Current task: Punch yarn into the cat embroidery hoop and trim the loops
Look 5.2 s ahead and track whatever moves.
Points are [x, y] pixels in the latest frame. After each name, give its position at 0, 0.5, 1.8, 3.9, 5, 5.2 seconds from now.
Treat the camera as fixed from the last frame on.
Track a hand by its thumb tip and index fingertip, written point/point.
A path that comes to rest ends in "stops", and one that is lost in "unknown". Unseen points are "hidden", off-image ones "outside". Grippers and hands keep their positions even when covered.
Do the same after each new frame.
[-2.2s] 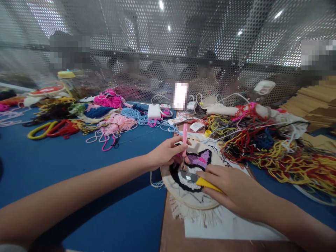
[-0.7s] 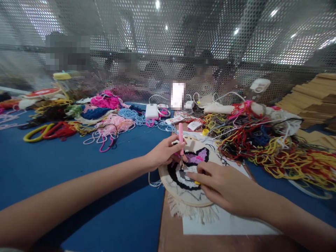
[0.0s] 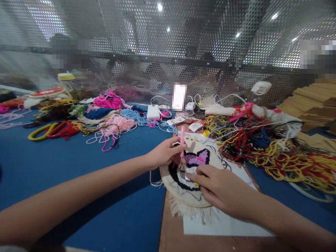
pink punch needle: [182, 143] [183, 146] [184, 146] [185, 147] [189, 159] [190, 161]
yellow utility knife: [198, 185] [205, 180] [205, 182] [203, 178] stops
left hand: [189, 147]/[188, 148] [188, 151]/[188, 149] [189, 153]/[184, 153] [180, 168]/[186, 153] [171, 173]/[186, 168] [170, 171]/[184, 169]

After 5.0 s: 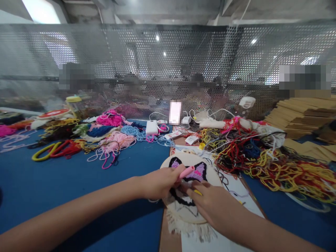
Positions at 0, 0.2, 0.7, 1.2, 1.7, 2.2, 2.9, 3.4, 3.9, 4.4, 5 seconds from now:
pink punch needle: [186, 173] [187, 175] [184, 174] [187, 175] [186, 174] [179, 165] [171, 148] [186, 154] [188, 150] [189, 152] [189, 161]
yellow utility knife: [198, 193] [199, 193] [198, 193] [198, 193] [199, 193] [195, 197] [237, 183] [243, 190] stops
left hand: [169, 188]/[184, 182] [168, 186]/[182, 184] [165, 186]/[175, 183] [166, 188]/[178, 186] [167, 189]/[179, 186] [174, 182]/[176, 181] [181, 171]/[181, 154] [193, 175]/[194, 168] [191, 174]/[192, 168] [180, 181]/[193, 170] [191, 178]/[193, 177]
right hand: [199, 201]/[186, 193] [198, 203]/[184, 191] [198, 202]/[183, 189] [198, 202]/[182, 187] [198, 202]/[184, 190] [200, 201]/[185, 190] [230, 185]/[224, 177] [187, 170]/[186, 159] [188, 143]/[183, 144] [190, 143]/[184, 145] [190, 166]/[184, 166]

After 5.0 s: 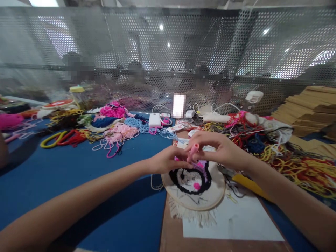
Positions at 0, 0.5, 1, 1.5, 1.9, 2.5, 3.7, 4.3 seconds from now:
pink punch needle: [193, 151] [194, 179] [189, 146] [195, 138] [201, 149] [215, 151] [202, 164] [209, 152]
cat embroidery hoop: [193, 176] [193, 176] [193, 176] [193, 176] [193, 176] [196, 169] [199, 169] [200, 168]
left hand: [193, 168]/[195, 167] [193, 171]/[194, 171] [192, 168]/[195, 168] [182, 172]/[188, 164] [176, 162]/[162, 160] [180, 171]/[184, 146] [182, 173]/[183, 141] [181, 172]/[184, 140]
right hand: [194, 156]/[188, 155] [196, 182]/[188, 181] [187, 156]/[183, 153] [190, 143]/[191, 145] [197, 148]/[198, 156] [202, 160]/[205, 158] [189, 172]/[194, 172] [203, 150]/[202, 160]

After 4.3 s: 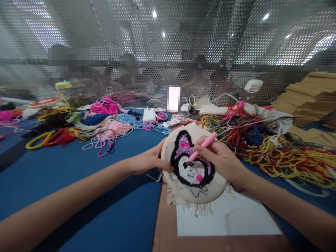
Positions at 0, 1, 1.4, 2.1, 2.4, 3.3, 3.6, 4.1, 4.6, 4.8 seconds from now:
pink punch needle: [202, 148] [204, 147] [199, 157] [212, 140] [217, 135] [224, 144] [226, 146] stops
cat embroidery hoop: [194, 165] [194, 165] [193, 165] [195, 164] [194, 165] [194, 158] [192, 153] [193, 154] [191, 158] [189, 162]
left hand: [174, 170]/[177, 136] [175, 170]/[179, 136] [175, 170]/[179, 136] [174, 170]/[179, 134] [174, 170]/[178, 134] [174, 165]/[175, 130] [172, 162]/[171, 127] [173, 164]/[174, 126] [178, 161]/[176, 133] [182, 163]/[183, 151]
right hand: [197, 146]/[195, 156] [197, 147]/[196, 157] [190, 164]/[188, 168] [207, 139]/[204, 146] [211, 134]/[209, 141] unknown

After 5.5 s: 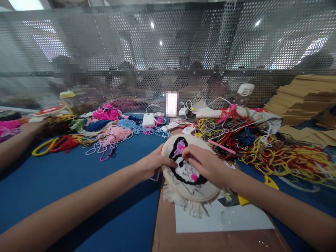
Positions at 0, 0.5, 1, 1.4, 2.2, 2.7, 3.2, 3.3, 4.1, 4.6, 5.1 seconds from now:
yellow utility knife: [247, 199] [247, 199] [248, 199] [249, 199] [185, 174] [189, 172] [190, 172] [190, 171] [192, 169] [182, 169] [182, 167]
left hand: [179, 165]/[175, 142] [181, 167]/[179, 163] [179, 168]/[179, 167] [176, 165]/[176, 166] [176, 163]/[176, 166] [176, 168]/[176, 169] [175, 170]/[176, 170] [175, 170]/[176, 171] [167, 182]/[176, 179] [171, 193]/[179, 177] [171, 192]/[179, 174]

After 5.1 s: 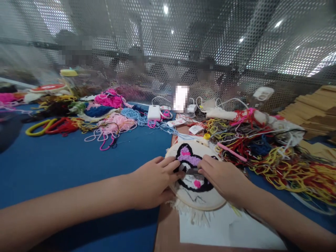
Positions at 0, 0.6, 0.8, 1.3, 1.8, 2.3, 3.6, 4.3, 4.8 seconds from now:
yellow utility knife: [195, 172] [193, 165] [191, 166] [192, 167] [190, 167] [190, 169] [190, 172] stops
left hand: [177, 196]/[186, 177] [174, 198]/[187, 176] [174, 198]/[187, 176] [170, 200]/[188, 175] [174, 192]/[187, 176] [174, 190]/[186, 176] stops
right hand: [200, 169]/[201, 171] [198, 169]/[198, 169] [198, 173]/[198, 173] [200, 172]/[199, 170] [202, 176]/[197, 176] [200, 175]/[198, 176] [201, 177]/[198, 178] [203, 180]/[201, 180] [203, 179]/[201, 180]

